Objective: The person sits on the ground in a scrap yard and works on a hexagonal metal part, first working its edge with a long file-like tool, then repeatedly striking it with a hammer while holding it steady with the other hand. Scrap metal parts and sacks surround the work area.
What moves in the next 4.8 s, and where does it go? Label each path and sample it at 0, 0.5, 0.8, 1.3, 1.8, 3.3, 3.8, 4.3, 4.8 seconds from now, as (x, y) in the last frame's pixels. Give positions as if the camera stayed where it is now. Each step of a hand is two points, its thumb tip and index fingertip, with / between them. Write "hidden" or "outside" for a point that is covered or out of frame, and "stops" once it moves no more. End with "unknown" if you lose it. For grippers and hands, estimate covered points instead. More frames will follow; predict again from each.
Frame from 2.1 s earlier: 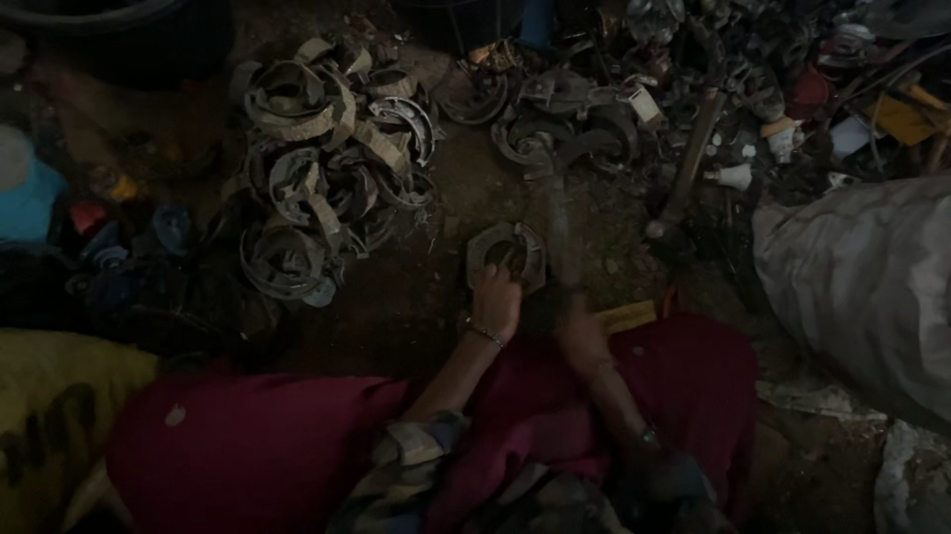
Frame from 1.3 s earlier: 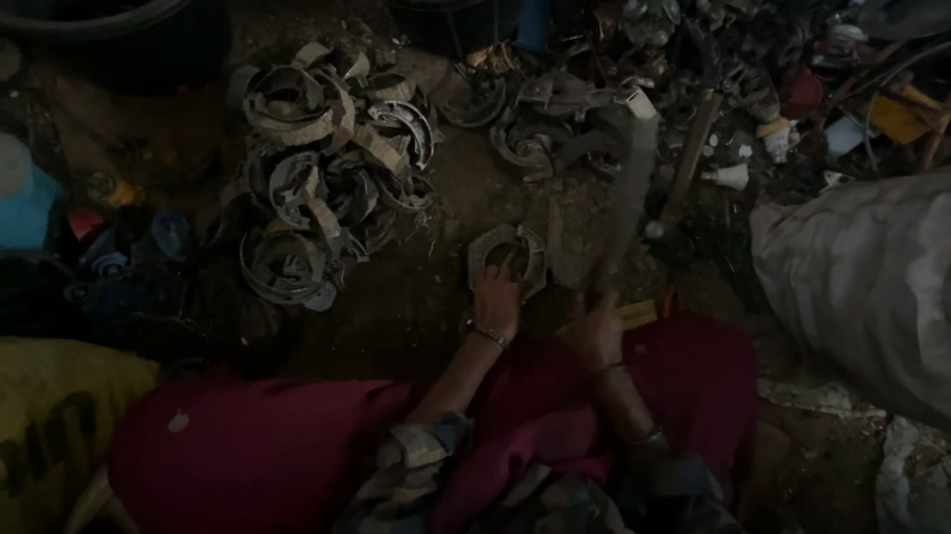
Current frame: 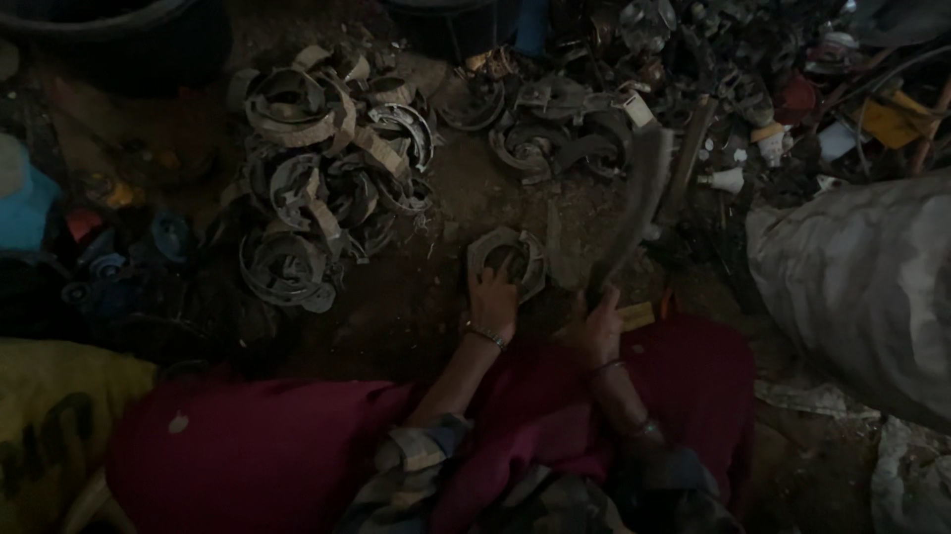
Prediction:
long curved metal blade: (639, 215) (570, 225) (620, 201) (579, 216) (559, 219) (566, 240) (590, 221) (814, 248) (803, 199)
left hand: (500, 315)/(503, 311) (500, 309)/(498, 311) (501, 303)/(504, 304) (504, 301)/(508, 291) (498, 261)/(488, 243) (491, 257)/(491, 262) (491, 257)/(494, 246) (495, 267)/(495, 250) (490, 262)/(488, 270)
right hand: (574, 305)/(596, 286) (560, 307)/(573, 291) (570, 291)/(587, 274) (564, 296)/(579, 284) (556, 295)/(575, 279) (577, 307)/(589, 298) (583, 299)/(597, 291) (675, 271)/(665, 264) (685, 270)/(689, 257)

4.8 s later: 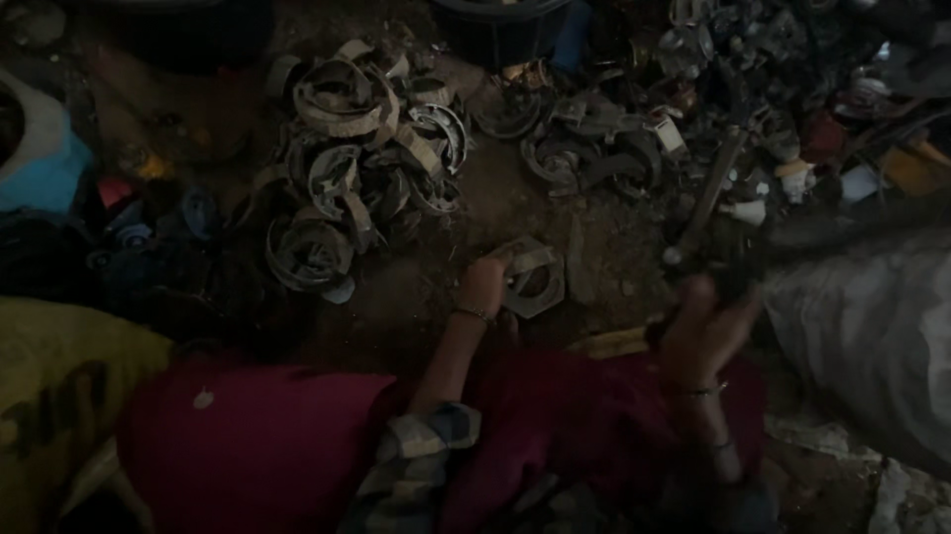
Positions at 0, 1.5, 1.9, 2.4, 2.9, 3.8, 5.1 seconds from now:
long curved metal blade: (825, 237) (582, 235) (801, 274) (759, 183) (692, 198) (671, 231) (578, 261)
left hand: (501, 269)/(498, 277) (513, 261)/(516, 250) (515, 273)/(505, 284) (513, 264)/(508, 270) (513, 261)/(503, 275) (515, 273)/(498, 287) (508, 262)/(509, 254)
right hand: (700, 296)/(705, 284) (592, 333)/(603, 319) (656, 298)/(665, 282) (654, 296)/(679, 274) (639, 310)/(656, 290) (617, 306)/(621, 303) (584, 327)/(599, 308)

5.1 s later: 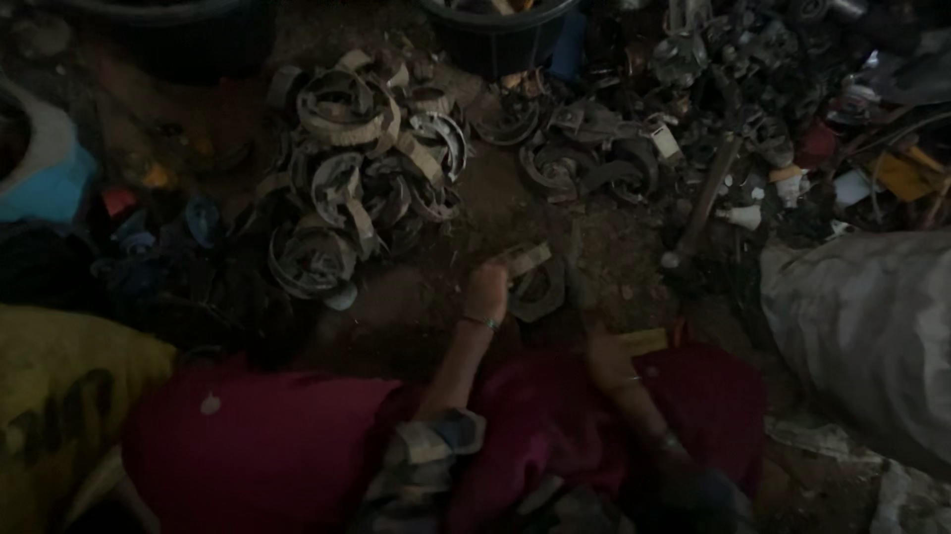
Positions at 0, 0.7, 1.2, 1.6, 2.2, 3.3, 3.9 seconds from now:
long curved metal blade: (576, 267) (610, 232) (569, 278) (558, 265) (550, 261) (570, 204) (592, 192)
curved metal brake shoe: (525, 261) (527, 273) (517, 266) (510, 262) (475, 245) (487, 273) (478, 274)
left hand: (508, 268)/(508, 260) (504, 279)/(493, 291) (494, 274)/(489, 269) (499, 279)/(491, 257) (474, 246)/(465, 238) (470, 251)/(461, 288) (457, 250)/(458, 289)
right hand: (584, 332)/(598, 313) (593, 323)/(614, 312) (586, 308)/(610, 304) (560, 334)/(573, 326) (551, 323)/(560, 315) (549, 322)/(564, 296) (563, 334)/(586, 300)

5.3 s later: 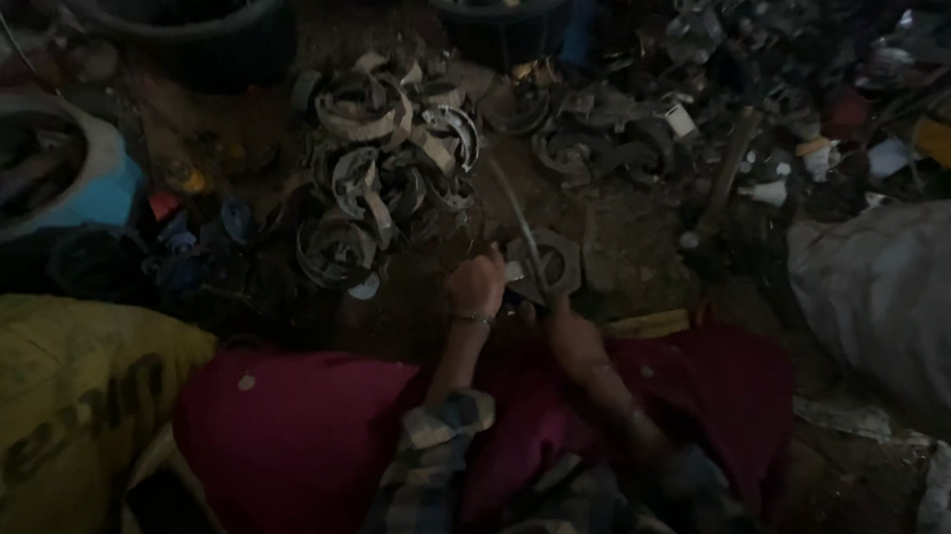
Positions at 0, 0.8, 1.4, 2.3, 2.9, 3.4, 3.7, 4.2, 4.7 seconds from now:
long curved metal blade: (529, 237) (669, 168) (755, 234) (540, 226) (630, 183) (574, 216) (562, 231) (644, 207) (638, 218)
left hand: (496, 247)/(486, 288) (488, 245)/(481, 287) (490, 244)/(485, 284) (482, 240)/(481, 281) (485, 242)/(481, 281) (476, 243)/(475, 283) (476, 241)/(473, 280) (488, 245)/(477, 284) (490, 247)/(480, 288)
right hand: (551, 317)/(561, 296) (599, 316)/(612, 295) (608, 317)/(619, 307) (564, 328)/(579, 310) (594, 316)/(618, 293) (575, 327)/(590, 306) (564, 330)/(576, 309) (567, 316)/(588, 298) (565, 320)/(588, 297)

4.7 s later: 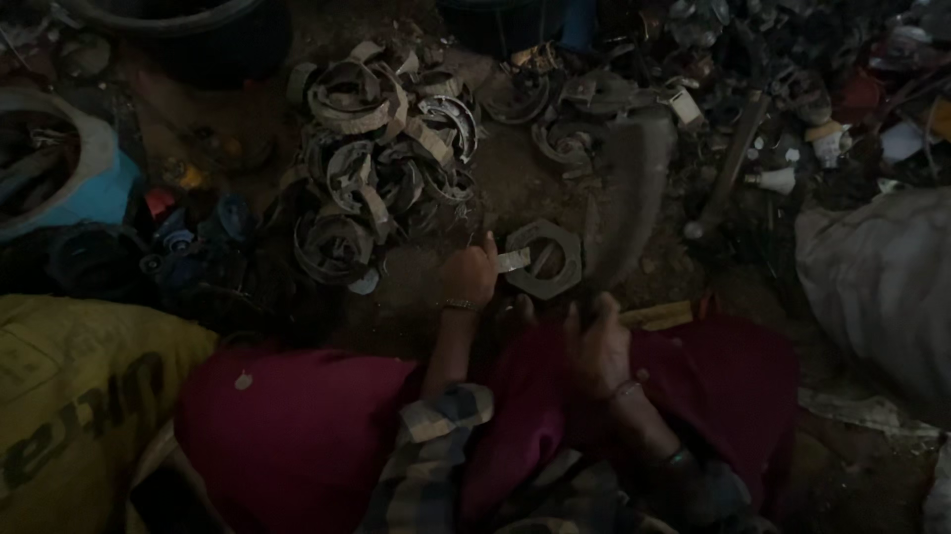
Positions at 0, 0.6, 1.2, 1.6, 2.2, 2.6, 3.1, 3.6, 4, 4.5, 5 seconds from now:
long curved metal blade: (642, 208) (549, 221) (521, 244) (575, 215) (530, 249) (539, 228) (529, 235) (534, 239) (580, 227) (591, 251) (598, 247)
curved metal brake shoe: (508, 261) (510, 258) (501, 259) (511, 258) (500, 252) (500, 250) (497, 248) (503, 248) (527, 246) (534, 236) (509, 210)
left hand: (492, 239)/(482, 280) (491, 237)/(483, 275) (489, 235)/(482, 276) (490, 234)/(484, 277) (476, 232)/(479, 273) (474, 233)/(474, 270) (467, 228)/(465, 254) (479, 224)/(471, 268) (479, 219)/(473, 258) (489, 225)/(484, 214) (505, 220)/(496, 228)
right hand: (567, 312)/(591, 289) (561, 316)/(571, 302) (557, 315)/(562, 316) (566, 327)/(581, 318) (557, 334)/(570, 314) (562, 326)/(571, 313) (555, 329)/(569, 312) (549, 323)/(562, 311) (561, 313)/(570, 303) (564, 318)/(570, 314) (572, 317)/(584, 315)

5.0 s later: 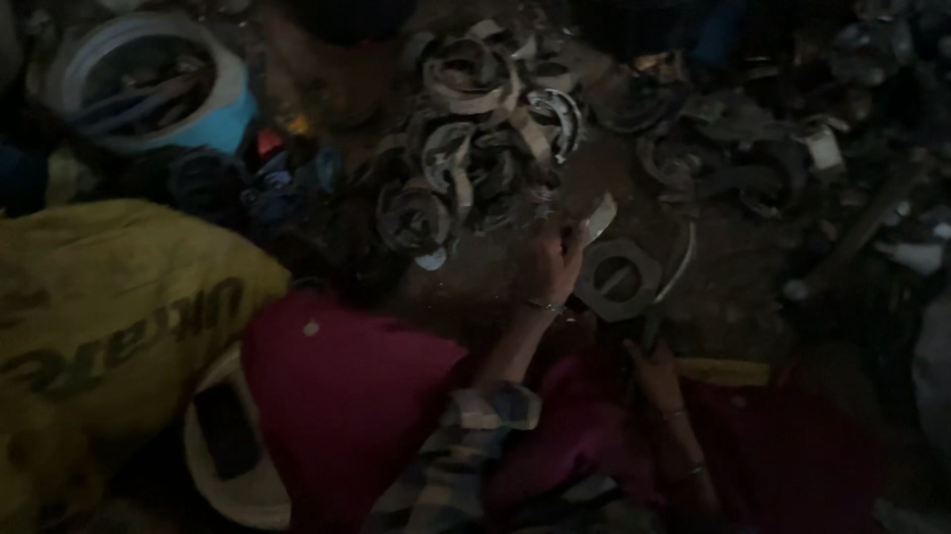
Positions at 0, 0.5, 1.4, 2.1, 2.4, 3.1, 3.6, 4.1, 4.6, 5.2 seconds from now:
long curved metal blade: (672, 277) (687, 269) (658, 271) (813, 238) (796, 296) (817, 319) stops
curved metal brake shoe: (593, 223) (451, 157) (397, 189) (459, 201) (452, 191) stops
left hand: (582, 229)/(570, 233) (488, 186)/(468, 171) (420, 190)/(395, 181) (461, 206)/(426, 186) (551, 258)/(542, 227) (577, 278)/(568, 245) (577, 284)/(565, 256) (578, 288)/(565, 259) stops
right hand: (624, 342)/(637, 343) (637, 338)/(649, 336) (612, 324)/(617, 324) (707, 282)/(715, 272) (731, 309)/(731, 312) (717, 329)/(758, 342) (713, 330)/(758, 332) (705, 320)/(754, 313) (696, 322)/(722, 311) (676, 326)/(690, 302)

